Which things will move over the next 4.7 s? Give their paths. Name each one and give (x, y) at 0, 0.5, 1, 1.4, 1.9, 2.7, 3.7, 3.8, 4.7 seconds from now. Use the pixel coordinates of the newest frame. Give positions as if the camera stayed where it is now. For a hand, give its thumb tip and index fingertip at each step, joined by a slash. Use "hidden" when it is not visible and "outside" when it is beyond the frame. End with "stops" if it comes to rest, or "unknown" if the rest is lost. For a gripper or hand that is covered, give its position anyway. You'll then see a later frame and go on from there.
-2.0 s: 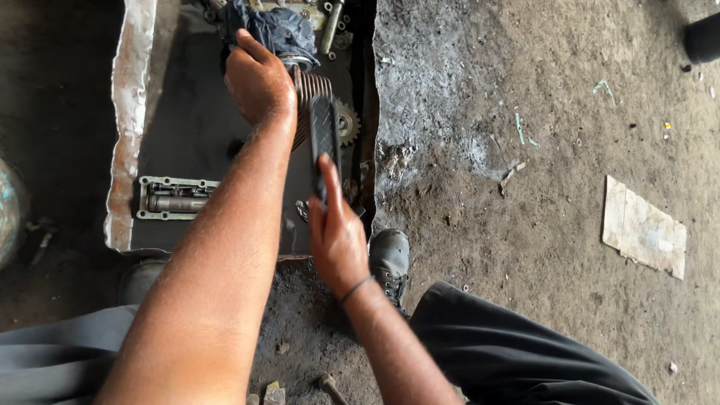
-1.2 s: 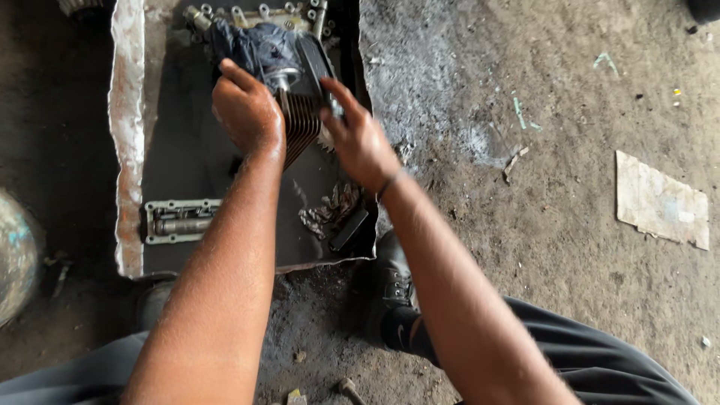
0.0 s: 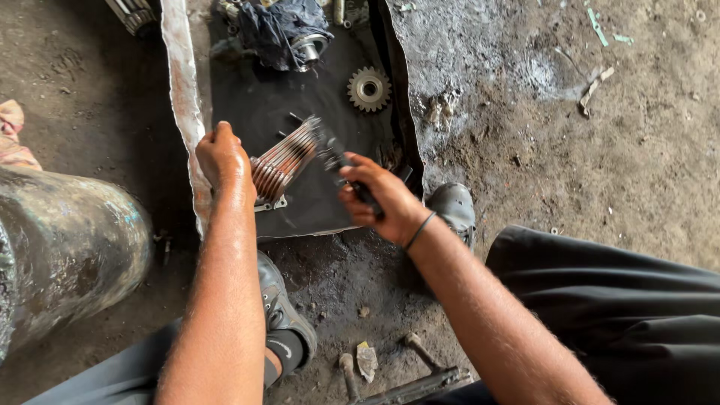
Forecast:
black wire brush: (343, 166) (334, 165) (336, 163) (349, 188) (340, 171) (339, 202) (334, 194) (336, 203) (300, 227)
finned metal oil cooler core: (283, 161) (297, 164) (310, 152) (310, 154) (307, 158) (314, 171) (308, 170) (309, 170) (300, 166)
left hand: (226, 127)/(237, 138) (251, 99)/(269, 135) (265, 122)/(288, 147) (277, 140)/(298, 163) (271, 148)/(292, 168) (264, 151)/(283, 158) (259, 161)/(284, 173) (259, 159)/(281, 170) (245, 193)/(267, 198)
right hand: (347, 173)/(343, 158) (334, 187)/(337, 169) (338, 184)/(344, 168) (345, 215)/(356, 191) (340, 202)/(350, 178) (336, 233)/(348, 199) (326, 217)/(337, 185) (330, 234)/(341, 199) (303, 265)/(309, 225)

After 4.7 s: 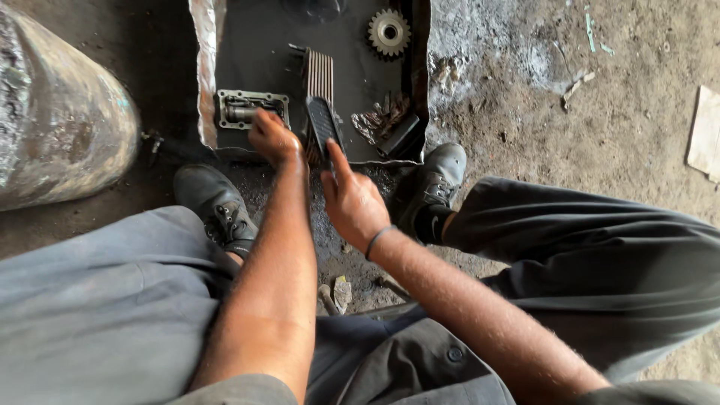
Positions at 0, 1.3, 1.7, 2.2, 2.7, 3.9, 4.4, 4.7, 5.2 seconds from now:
black wire brush: (328, 138) (328, 101) (329, 75) (331, 66) (327, 99) (336, 66) (335, 56) (324, 111) (328, 101)
left hand: (257, 110)/(278, 122) (253, 117)/(273, 135) (252, 109)/(271, 125) (253, 112)/(271, 132) (249, 116)/(271, 132) (239, 111)/(251, 122) stops
right hand: (325, 175)/(336, 139) (328, 127)/(334, 102) (329, 101)/(335, 80) (326, 87)/(334, 66) (323, 130)/(334, 93) (332, 93)/(342, 67) (331, 81)/(339, 56) (327, 151)/(337, 115) (326, 134)/(337, 97)

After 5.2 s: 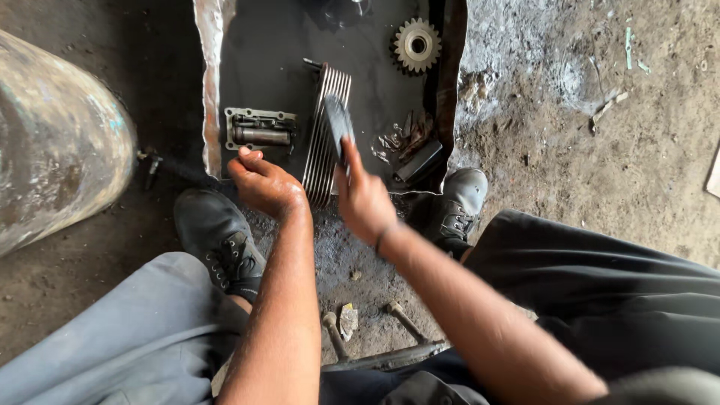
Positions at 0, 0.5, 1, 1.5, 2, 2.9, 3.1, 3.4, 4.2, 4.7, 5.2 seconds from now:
black wire brush: (343, 136) (351, 96) (353, 80) (343, 152) (349, 200) (417, 178) (414, 180) (413, 175) (374, 197) (377, 156) (378, 201)
finned metal oil cooler core: (324, 135) (323, 137) (324, 141) (322, 141) (324, 139) (339, 125) (341, 113) (345, 106) (353, 99) stops
left hand: (242, 149)/(255, 159) (241, 149)/(254, 159) (244, 147)/(255, 160) (239, 153)/(254, 158) (232, 151)/(252, 155) (243, 147)/(281, 150) (251, 142)/(285, 145) (273, 151)/(294, 149) (320, 157)/(312, 162) (320, 158)/(310, 155) (325, 158)/(316, 160)
right hand: (340, 173)/(354, 132) (339, 122)/(353, 84) (345, 104)/(358, 80) (339, 195)/(354, 152) (351, 240)/(360, 200) (416, 198)/(410, 172) (422, 199)/(406, 187) (420, 194)/(406, 170) (373, 234)/(379, 202) (376, 184)/(380, 154) (379, 232)/(382, 200)

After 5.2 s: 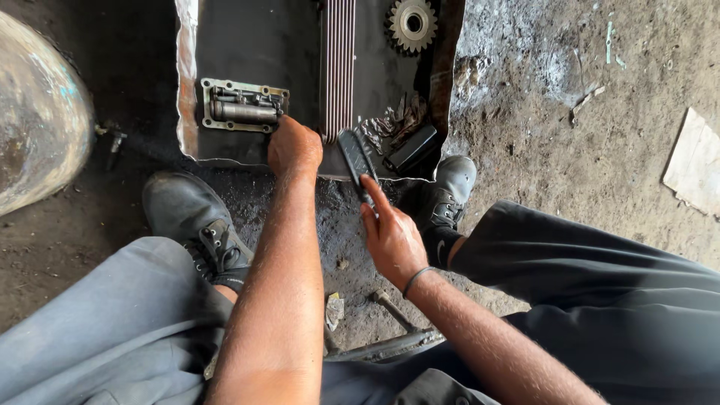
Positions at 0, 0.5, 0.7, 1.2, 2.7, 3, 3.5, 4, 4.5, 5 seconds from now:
black wire brush: (362, 173) (358, 171) (356, 147) (350, 151) (345, 67) (345, 22) (347, 121) (345, 149) (365, 11) (409, 58)
finned metal oil cooler core: (339, 65) (337, 67) (338, 68) (335, 64) (327, 67) (327, 65) (326, 63) (325, 62) (326, 62) (327, 42)
left hand: (303, 127)/(292, 130) (303, 125)/(294, 132) (304, 124)/(293, 131) (301, 125)/(292, 129) (300, 127)/(290, 136) (302, 129)/(289, 137) (297, 124)/(287, 131) (294, 120)/(286, 129) (290, 115)/(275, 118) (351, 61)/(309, 42)
right hand: (363, 206)/(367, 172) (359, 208)/(363, 175) (354, 178)/(360, 147) (352, 190)/(357, 156) (343, 102)/(348, 61) (343, 59)/(351, 25) (347, 154)/(351, 116) (349, 183)/(356, 146) (365, 39)/(368, 19) (409, 72)/(408, 61)

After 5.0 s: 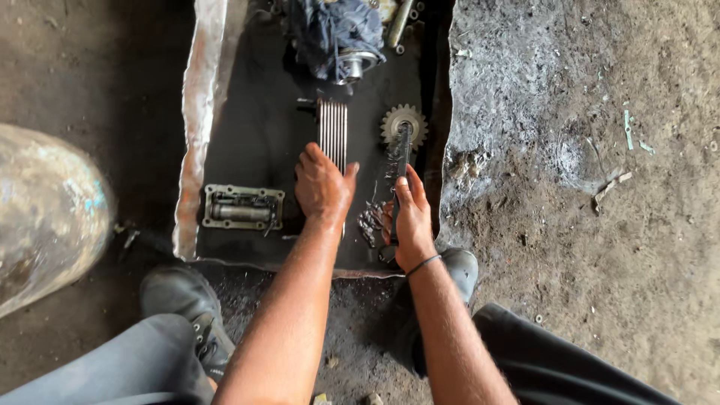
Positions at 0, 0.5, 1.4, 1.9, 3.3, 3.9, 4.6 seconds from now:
black wire brush: (402, 166) (412, 162) (404, 127) (398, 149) (369, 218) (336, 163) (380, 185)
finned metal oil cooler core: (332, 152) (324, 167) (345, 176) (347, 187) (347, 193) (324, 160) (360, 194)
left hand: (353, 166)/(316, 153) (339, 175)/(309, 174) (355, 196)/(323, 192) (366, 204)/(333, 190) (313, 151)/(330, 178) (295, 151)/(322, 166) (330, 181)/(322, 173)
right hand: (399, 181)/(403, 167) (414, 179)/(417, 165) (387, 177)/(404, 134) (387, 190)/(400, 145) (368, 266)/(381, 212) (345, 214)/(349, 161) (379, 232)/(393, 180)

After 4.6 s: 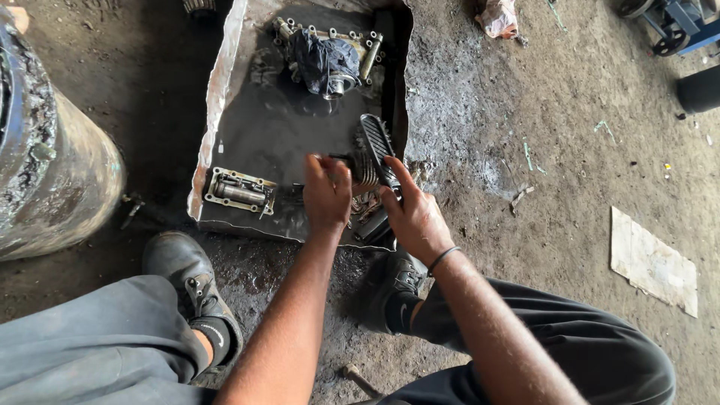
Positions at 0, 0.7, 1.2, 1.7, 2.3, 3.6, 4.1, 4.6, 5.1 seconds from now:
black wire brush: (382, 155) (384, 178) (367, 132) (373, 174) (371, 156) (368, 166) (365, 152) (360, 148) (360, 136)
left hand: (339, 160)/(329, 158) (323, 150)/(333, 157) (326, 151)/(335, 155) (325, 148)/(331, 151) (328, 146)/(332, 155) (325, 145)/(330, 155) stops
right hand: (382, 189)/(390, 154) (392, 216)/(396, 177) (369, 161)/(370, 128) (383, 213)/(381, 174) (376, 195)/(376, 154) (374, 205)/(375, 165) (370, 194)/(371, 154) (367, 192)/(367, 151) (360, 167)/(366, 132)

